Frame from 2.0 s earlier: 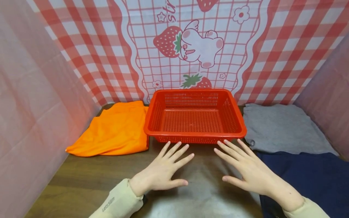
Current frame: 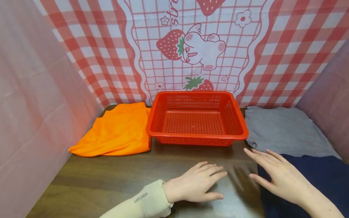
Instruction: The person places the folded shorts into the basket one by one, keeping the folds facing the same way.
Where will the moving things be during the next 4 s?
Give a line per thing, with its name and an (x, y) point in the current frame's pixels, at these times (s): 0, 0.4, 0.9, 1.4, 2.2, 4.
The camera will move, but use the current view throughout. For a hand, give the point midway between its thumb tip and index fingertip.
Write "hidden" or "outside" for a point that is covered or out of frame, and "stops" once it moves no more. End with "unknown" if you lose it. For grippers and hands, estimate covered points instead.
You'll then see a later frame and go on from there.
left hand: (228, 183) (233, 185) (241, 190) (249, 196) (255, 192) (267, 188)
right hand: (249, 163) (256, 163) (264, 165) (274, 165) (294, 157) unknown

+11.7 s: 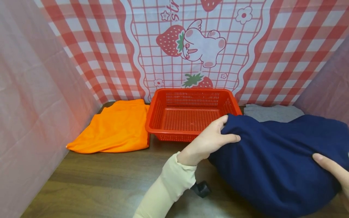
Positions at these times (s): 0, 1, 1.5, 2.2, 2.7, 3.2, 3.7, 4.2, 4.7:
navy blue folded shorts: (281, 160) (265, 135) (252, 114) (225, 104) (216, 102) (211, 101) (206, 101) (203, 102) (201, 103)
left hand: (243, 129) (227, 105) (215, 87) (194, 82) (188, 83) (185, 85) (181, 87) (178, 90) (177, 93)
right hand: (322, 149) (305, 113) unknown

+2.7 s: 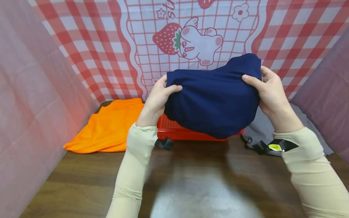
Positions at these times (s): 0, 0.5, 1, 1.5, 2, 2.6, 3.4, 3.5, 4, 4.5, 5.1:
navy blue folded shorts: (213, 100) (208, 99) (203, 100) (200, 101) (199, 102) (197, 105) (195, 112) stops
left hand: (185, 81) (182, 83) (178, 86) (175, 88) (174, 92) (174, 96) (173, 105) (173, 106) (171, 106) (175, 105) (180, 103)
right hand: (248, 71) (239, 72) (230, 75) (225, 76) (222, 77) (219, 81) (214, 95) (214, 96) (217, 101) stops

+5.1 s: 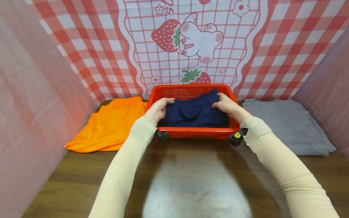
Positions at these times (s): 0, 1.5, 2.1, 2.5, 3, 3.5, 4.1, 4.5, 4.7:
left hand: (180, 101) (189, 106) (189, 114) (189, 117) (198, 116) (210, 124) stops
right hand: (217, 99) (211, 100) (213, 108) (212, 117) (213, 115) (217, 118) (215, 121) (219, 114) (226, 113)

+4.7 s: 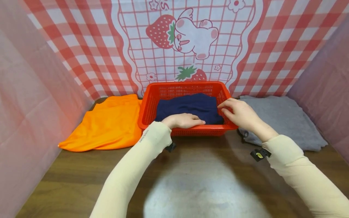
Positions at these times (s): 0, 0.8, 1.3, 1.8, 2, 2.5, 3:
left hand: (205, 122) (220, 115) (239, 121) (247, 129) (250, 135) (252, 144) (248, 146)
right hand: (222, 110) (244, 113) (256, 116) (263, 117) (267, 118) (274, 121) (283, 124)

